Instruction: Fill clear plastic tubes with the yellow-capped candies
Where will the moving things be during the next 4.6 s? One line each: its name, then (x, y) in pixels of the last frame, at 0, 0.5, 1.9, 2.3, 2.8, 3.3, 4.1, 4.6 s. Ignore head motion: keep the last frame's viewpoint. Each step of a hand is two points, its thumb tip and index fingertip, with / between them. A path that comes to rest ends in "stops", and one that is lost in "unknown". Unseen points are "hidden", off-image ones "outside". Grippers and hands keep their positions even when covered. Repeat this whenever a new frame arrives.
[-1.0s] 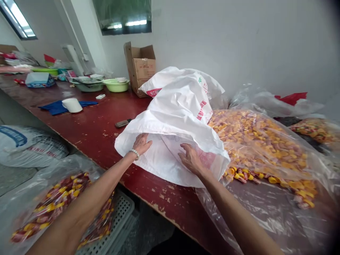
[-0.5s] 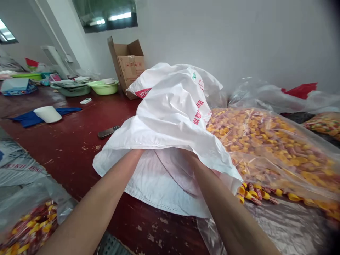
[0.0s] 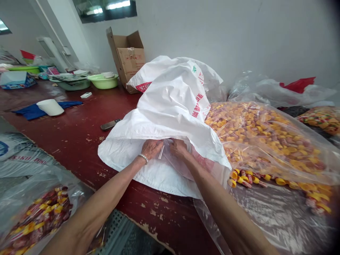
bunch of clear plastic tubes: (160, 151) (163, 169) (144, 225) (147, 203) (146, 207) (150, 203) (146, 201) (153, 196)
left hand: (164, 142)/(164, 141) (163, 166)/(164, 159) (147, 219)/(157, 199) (154, 207)/(155, 192) (158, 207)/(154, 190) (161, 203)/(157, 189) (161, 207)/(152, 192) (162, 202)/(153, 185)

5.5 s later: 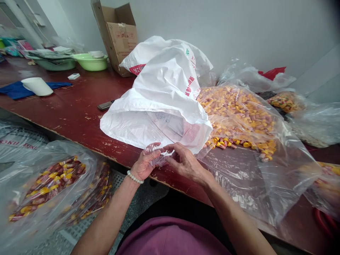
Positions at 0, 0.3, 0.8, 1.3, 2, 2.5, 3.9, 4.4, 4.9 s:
bunch of clear plastic tubes: (157, 156) (159, 154) (165, 157) (170, 160) (183, 164) stops
yellow-capped candy: hidden hidden hidden hidden (202, 169) (193, 168) stops
left hand: (160, 152)/(160, 144) (170, 163)/(165, 146) (177, 164)/(170, 150) (181, 167)/(175, 152) (192, 172)/(190, 157) (192, 174)/(188, 159) stops
right hand: (170, 158)/(164, 150) (169, 157)/(164, 151) (184, 160)/(183, 154) (213, 144)/(213, 142) (206, 168)/(204, 170) (207, 173)/(196, 166) (217, 158)/(210, 153) (221, 149)/(218, 146) (200, 168)/(195, 160)

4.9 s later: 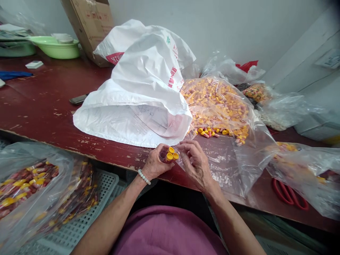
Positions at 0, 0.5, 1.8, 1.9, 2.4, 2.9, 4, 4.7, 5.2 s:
bunch of clear plastic tubes: (167, 155) (167, 155) (165, 155) (165, 155) (167, 155) (167, 155) (161, 155) (133, 167) outside
left hand: (174, 163)/(170, 150) (173, 163)/(169, 149) (174, 162)/(169, 153) (174, 162)/(169, 153) (173, 163)/(169, 152) (173, 162)/(169, 151) (172, 168)/(169, 156) (149, 174)/(147, 169) (23, 163)/(21, 163)
right hand: (180, 156)/(175, 148) (204, 134)/(204, 130) (172, 149)/(168, 146) (174, 147)/(170, 144) (217, 134)/(214, 130) (214, 138)/(216, 133) (159, 176)/(162, 145) (132, 184)/(129, 159) (139, 180)/(134, 168)

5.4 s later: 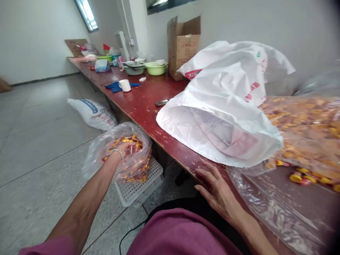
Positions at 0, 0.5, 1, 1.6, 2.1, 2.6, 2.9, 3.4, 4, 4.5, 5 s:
bunch of clear plastic tubes: hidden hidden hidden hidden hidden hidden (194, 136) (193, 139) (197, 144) (189, 137) (202, 141)
left hand: (134, 134)/(135, 135) (172, 128)/(173, 122) (187, 124)/(186, 125) (184, 130)/(181, 127) (179, 132)/(184, 130) (193, 131)/(190, 131) (195, 138)/(193, 132) (197, 141)/(197, 137) (201, 145)/(205, 140) (192, 137)/(194, 129) (210, 147)/(206, 134)
right hand: (200, 184)/(197, 171) (205, 161)/(201, 153) (206, 139)/(202, 134) (209, 144)/(207, 139) (208, 143)/(208, 138) (209, 144)/(209, 138) (209, 144)/(208, 139) (206, 147)/(204, 140) (202, 143)/(201, 135) (206, 132)/(204, 127) (210, 148)/(208, 136)

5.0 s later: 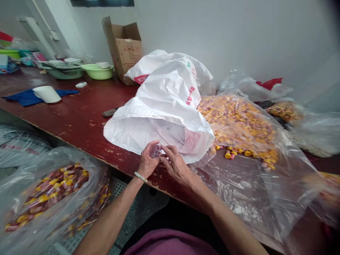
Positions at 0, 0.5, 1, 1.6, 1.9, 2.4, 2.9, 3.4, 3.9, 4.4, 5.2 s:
bunch of clear plastic tubes: (156, 151) (177, 164) (187, 174) (194, 177) (193, 172) (196, 177) (195, 178) (190, 176) (199, 181) (202, 184) (205, 186)
yellow-capped candy: hidden hidden hidden (204, 174) (201, 170) (203, 174) (200, 176) (195, 172) (206, 184) (208, 187) hidden
yellow-capped candy: hidden hidden (238, 163) (238, 163) (229, 166) (213, 172) (200, 170) (190, 169) (198, 173) (206, 177) hidden
left hand: (164, 155)/(159, 142) (188, 174)/(183, 158) (195, 183)/(194, 169) (202, 195)/(202, 175) (203, 189)/(200, 172) (202, 189)/(202, 174) (198, 190)/(200, 178) (198, 190)/(197, 178) (201, 193)/(206, 180) (204, 198)/(211, 185) (208, 205)/(211, 191)
right hand: (163, 157)/(159, 146) (230, 151)/(229, 148) (234, 155)/(234, 153) (212, 182)/(207, 174) (222, 164)/(218, 158) (225, 171)/(217, 165) (217, 187)/(205, 176) (213, 151)/(212, 149) (215, 173)/(207, 171) (226, 156)/(216, 149) (219, 154)/(208, 147)

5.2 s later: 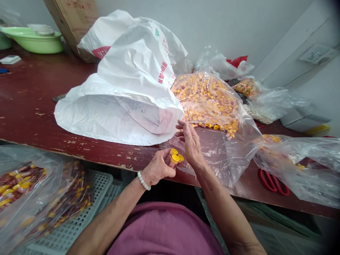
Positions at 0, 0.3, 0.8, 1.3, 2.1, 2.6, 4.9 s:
bunch of clear plastic tubes: (173, 159) (163, 157) (158, 154) (167, 154) (157, 160) (146, 162) hidden
left hand: (175, 174)/(178, 162) (170, 170)/(172, 159) (165, 165)/(165, 155) (169, 165)/(171, 154) (164, 173)/(166, 165) (156, 175)/(153, 169) unknown
right hand: (183, 128)/(175, 123) (195, 126)/(189, 123) (184, 128)/(181, 126) (180, 142)/(178, 138) (152, 180)/(157, 150) (146, 178)/(141, 155) (140, 101)/(141, 98)

